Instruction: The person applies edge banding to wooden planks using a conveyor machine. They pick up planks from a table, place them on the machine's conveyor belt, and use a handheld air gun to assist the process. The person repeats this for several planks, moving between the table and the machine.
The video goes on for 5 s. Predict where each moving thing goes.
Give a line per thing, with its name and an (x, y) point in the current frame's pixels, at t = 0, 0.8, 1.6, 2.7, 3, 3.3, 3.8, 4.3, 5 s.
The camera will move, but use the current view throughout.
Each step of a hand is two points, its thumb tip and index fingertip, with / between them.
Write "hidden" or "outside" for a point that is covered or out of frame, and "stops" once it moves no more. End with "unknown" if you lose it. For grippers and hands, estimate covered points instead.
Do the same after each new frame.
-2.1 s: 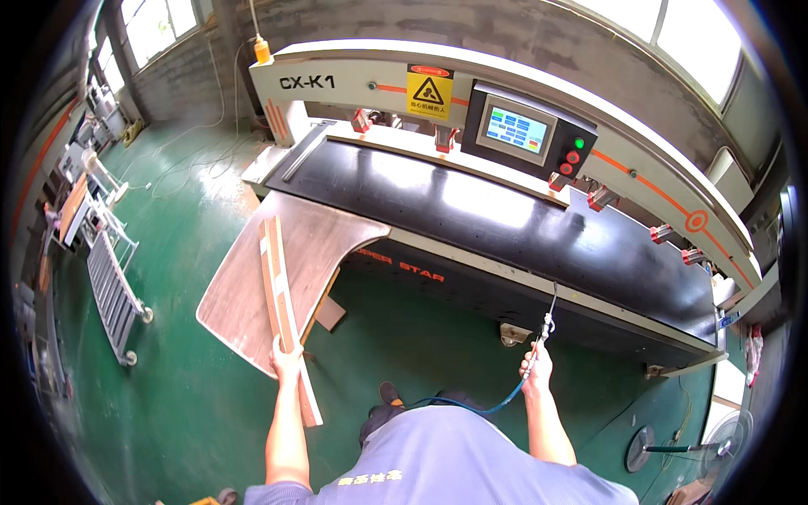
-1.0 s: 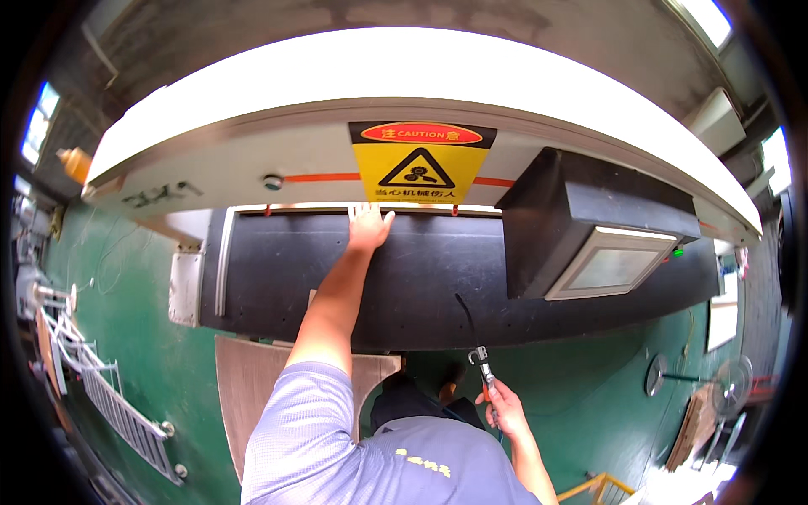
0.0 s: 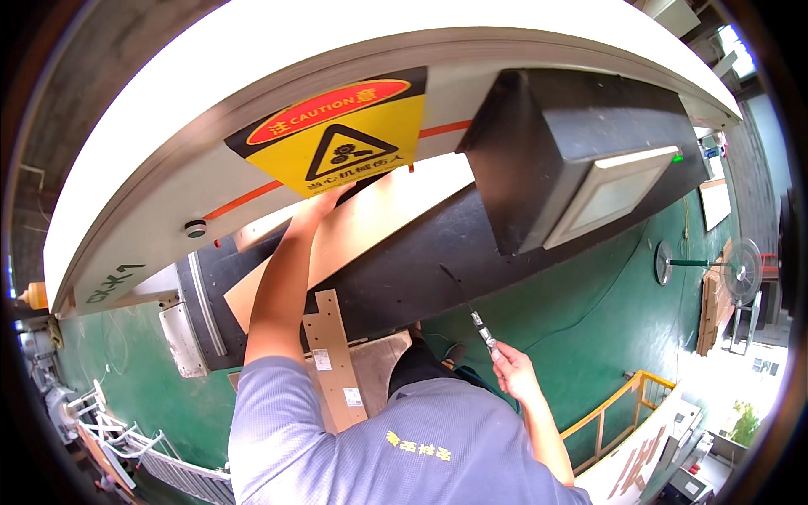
air gun with blue hose: (486, 336) (534, 367) (525, 368) (479, 363) (485, 363) (492, 357) (495, 359) (490, 357) (487, 362)
wide light wooden board: (366, 227) (366, 227) (366, 227) (366, 227) (366, 227) (366, 227) (366, 219) (339, 207) (338, 177)
narrow drilled wooden plank: (321, 360) (321, 360) (321, 360) (318, 414) (299, 395) (296, 288) (306, 211) (285, 202) hidden
narrow drilled wooden plank: (284, 220) (494, 228) (478, 253) (496, 257) stops
left hand: (355, 185)/(346, 169) (422, 263)/(423, 236) (412, 264)/(417, 264) (331, 411)/(307, 397) (311, 408)/(301, 391) (300, 288)/(310, 266) (376, 199)/(355, 177) (362, 217)/(347, 186) (339, 179)/(326, 164)
right hand: (494, 351)/(486, 349) (535, 391)/(529, 378) (529, 386)/(522, 374) (491, 374)/(486, 375) (494, 374)/(485, 371) (502, 370)/(494, 369) (504, 373)/(498, 375) (499, 370)/(492, 369) (495, 376)/(490, 377)

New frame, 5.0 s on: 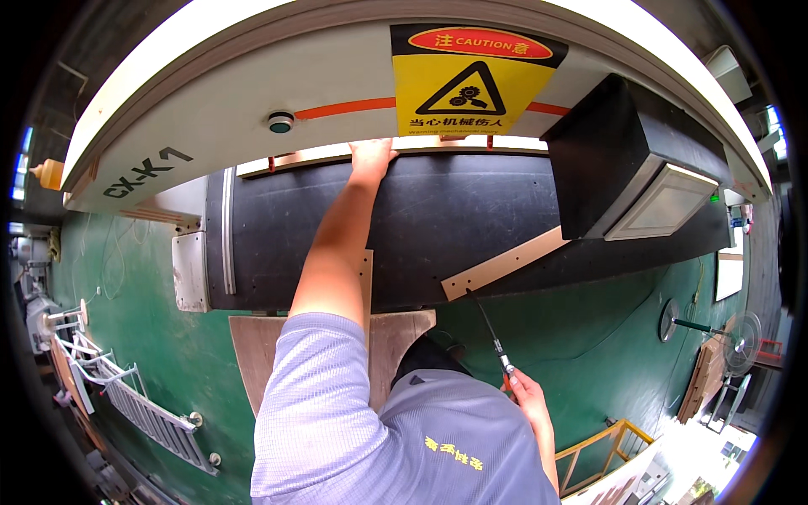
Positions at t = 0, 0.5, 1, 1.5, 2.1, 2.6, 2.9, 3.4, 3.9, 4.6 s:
air gun with blue hose: (505, 361) (506, 368) (510, 362) (510, 361) (552, 379) (505, 390) (507, 395) (511, 393) (516, 393) (442, 316)
narrow drilled wooden plank: (366, 303) (366, 303) (366, 303) (366, 303) (349, 306) (349, 301) (342, 281) (385, 232) stops
narrow drilled wooden plank: (518, 258) (518, 258) (518, 258) (518, 258) (518, 258) (518, 258) (518, 258) (573, 217) (612, 238) (606, 239)
left hand: (397, 150)/(388, 132) (407, 148)/(390, 124) (341, 148)/(285, 113) (367, 219)/(343, 180) (374, 287)/(362, 258) (363, 326)/(348, 303) (355, 307)/(337, 284) (453, 245)/(460, 219) (518, 243)/(532, 221) (434, 320)/(422, 319)
right hand: (511, 376)/(504, 378) (512, 383)/(506, 375) (512, 381)/(508, 368) (510, 380)/(505, 371) (548, 396)/(539, 393) (510, 410)/(505, 396) (509, 413)/(507, 399) (507, 413)/(505, 400) (506, 411)/(514, 399) (497, 426)/(514, 413)

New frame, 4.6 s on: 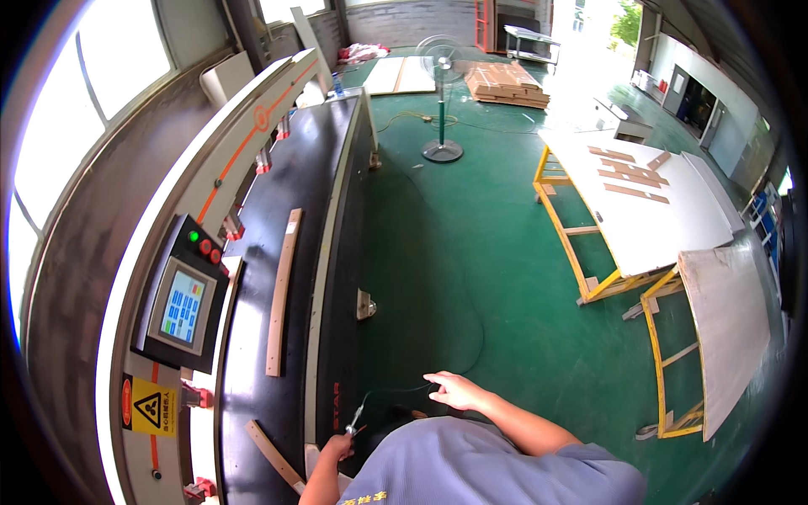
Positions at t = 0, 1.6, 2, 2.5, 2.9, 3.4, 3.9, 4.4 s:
air gun with blue hose: (352, 427) (348, 447) (323, 401) (244, 139) (382, 371) (341, 405) (344, 317) (301, 403)
narrow drilled wooden plank: (278, 460) (278, 460) (278, 460) (278, 460) (278, 460) (278, 460) (278, 460) (299, 478)
left hand: (354, 434)/(354, 443) (351, 456)/(348, 456) (329, 379)/(332, 373) (267, 206)/(239, 166) (362, 399)/(373, 370) (308, 421)/(319, 406) (294, 458)/(264, 451) (298, 458)/(275, 451)
right hand: (431, 397)/(425, 377) (476, 426)/(478, 424) (476, 422)/(479, 418) (475, 412)/(477, 403) (442, 390)/(439, 353) (362, 403)/(357, 403) (351, 329)/(352, 325) (311, 404)/(311, 400)

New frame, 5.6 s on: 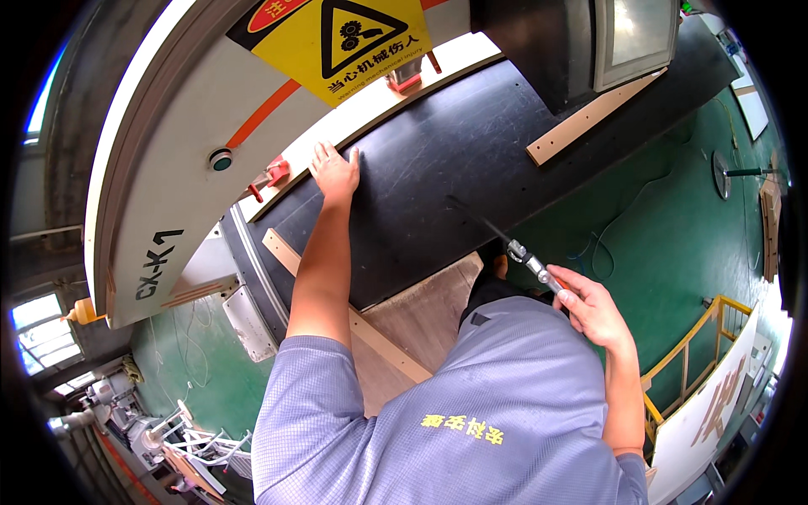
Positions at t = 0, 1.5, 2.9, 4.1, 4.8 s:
air gun with blue hose: (537, 268) (537, 249) (574, 262) (565, 271) (559, 271)
wide light wooden board: (364, 115) (403, 150) (406, 145) (400, 162) (378, 118)
narrow drilled wooden plank: hidden hidden (448, 183) (361, 137) hidden
left hand: (355, 149)/(322, 141) (408, 134)/(392, 117) (417, 159)/(437, 144) (447, 157)/(420, 125) (392, 116)/(372, 99)
right hand: (559, 294)/(551, 270) (553, 277)/(551, 252) (587, 288)/(583, 268) (580, 299)/(577, 277) (570, 295)/(569, 276)

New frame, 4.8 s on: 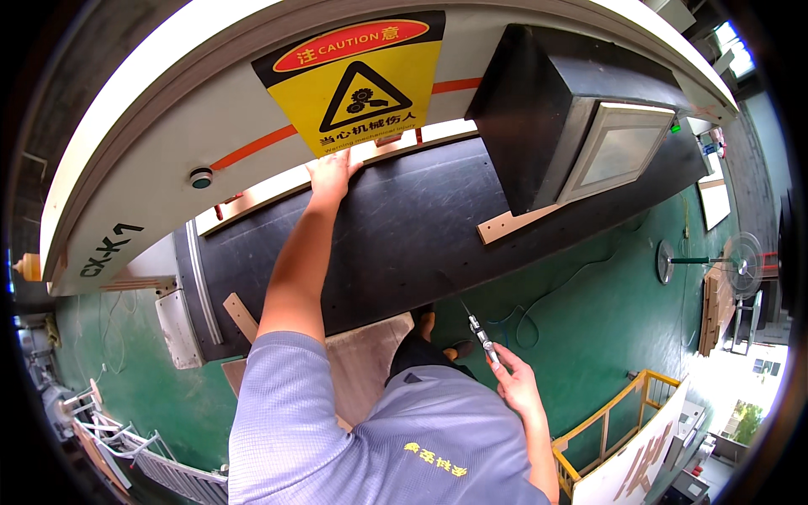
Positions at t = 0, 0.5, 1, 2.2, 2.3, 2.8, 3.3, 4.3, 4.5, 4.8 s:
air gun with blue hose: (485, 341) (480, 340) (481, 335) (473, 357) (496, 347) (533, 409) (513, 355) (543, 402) (550, 411) (544, 365)
left hand: (361, 164)/(347, 141) (353, 167)/(340, 145) (271, 182)/(282, 174) (380, 244)/(365, 221) (372, 242)/(361, 219) (372, 242)/(368, 220) (367, 239)/(360, 218) (358, 246)/(343, 224) unknown
right hand: (492, 364)/(494, 346) (490, 364)/(490, 346) (493, 362)/(492, 343) (485, 371)/(478, 359) (496, 369)/(487, 358) (555, 417)/(541, 409) (513, 374)/(522, 368) (537, 390)/(547, 385) (540, 398)/(551, 392) (530, 382)/(542, 369)

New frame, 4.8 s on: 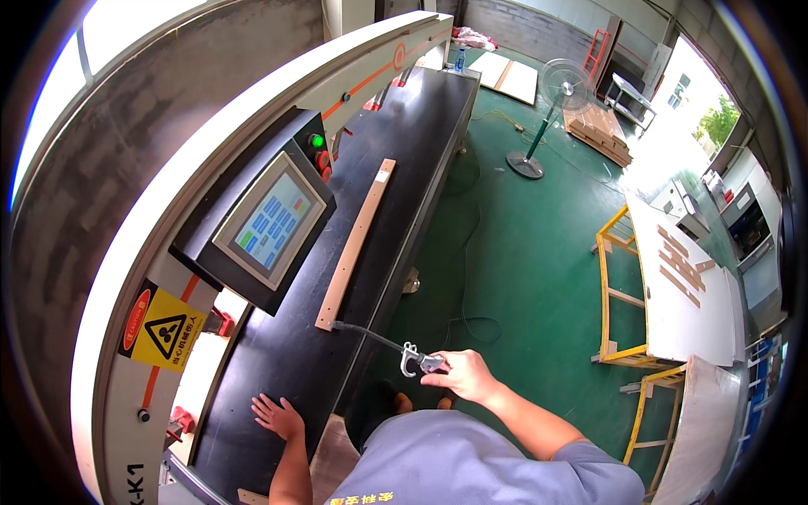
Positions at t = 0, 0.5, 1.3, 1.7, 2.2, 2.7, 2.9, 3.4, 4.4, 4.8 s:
air gun with blue hose: (424, 362) (421, 363) (453, 327) (418, 374) (410, 382) (405, 375) (433, 345) (417, 387) (411, 398) (402, 408)
right hand: (424, 382)/(430, 364) (422, 376)/(434, 374) (457, 344)/(462, 351) (429, 387)/(428, 382) (422, 392)/(420, 385) (422, 383)/(418, 379) (440, 358)/(434, 351) (433, 394)/(421, 385) (430, 403)/(418, 394) (422, 410)/(410, 403)

